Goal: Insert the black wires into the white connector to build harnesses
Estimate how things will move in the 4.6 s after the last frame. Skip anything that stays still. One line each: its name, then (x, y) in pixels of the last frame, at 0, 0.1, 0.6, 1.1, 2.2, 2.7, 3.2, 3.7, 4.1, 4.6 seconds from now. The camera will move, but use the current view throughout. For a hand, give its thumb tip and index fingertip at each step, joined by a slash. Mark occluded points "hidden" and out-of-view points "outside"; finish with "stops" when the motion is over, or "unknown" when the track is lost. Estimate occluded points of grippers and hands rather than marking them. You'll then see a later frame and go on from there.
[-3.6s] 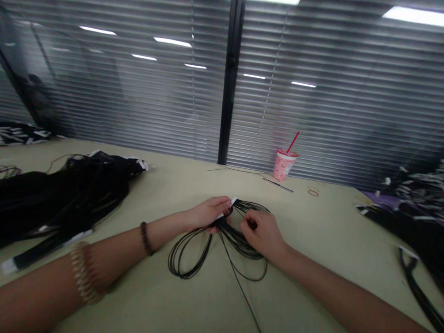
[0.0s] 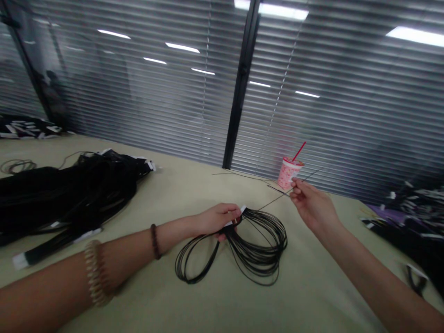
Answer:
black wire harness with white connectors: (234, 240) (235, 239) (230, 240) (229, 239) (232, 245) (231, 243) (229, 241) (229, 242) (241, 248) (227, 216)
left hand: (243, 211)/(239, 222) (243, 212)/(239, 222) (242, 214)/(239, 226) (242, 214)/(239, 224) (247, 220)/(246, 230) (247, 222)/(246, 233) (247, 223)/(246, 233) (238, 216)/(242, 228) (238, 247)/(248, 244) (210, 183)/(213, 182)
right hand: (296, 182)/(295, 181) (302, 179)/(303, 180) (253, 224)/(255, 235) (254, 226)/(258, 238) (249, 228)/(244, 231) (247, 231)/(243, 234) (247, 230)/(241, 232) (249, 229)/(248, 205) (248, 224)/(248, 213) (263, 216)/(261, 209)

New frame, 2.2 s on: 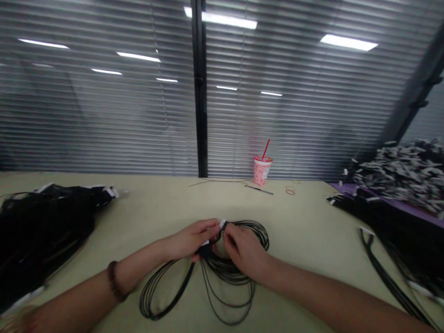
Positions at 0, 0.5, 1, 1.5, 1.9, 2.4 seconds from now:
black wire harness with white connectors: (211, 257) (209, 255) (208, 254) (207, 255) (218, 258) (201, 229)
left hand: (222, 227)/(224, 237) (222, 230)/(225, 240) (222, 231)/(225, 241) (213, 226)/(219, 236) (215, 258)/(226, 251) (180, 199)/(184, 197)
right hand: (226, 235)/(222, 239) (226, 238)/(222, 242) (226, 237)/(220, 241) (225, 236)/(222, 212) (222, 232)/(222, 221) (233, 221)/(231, 214)

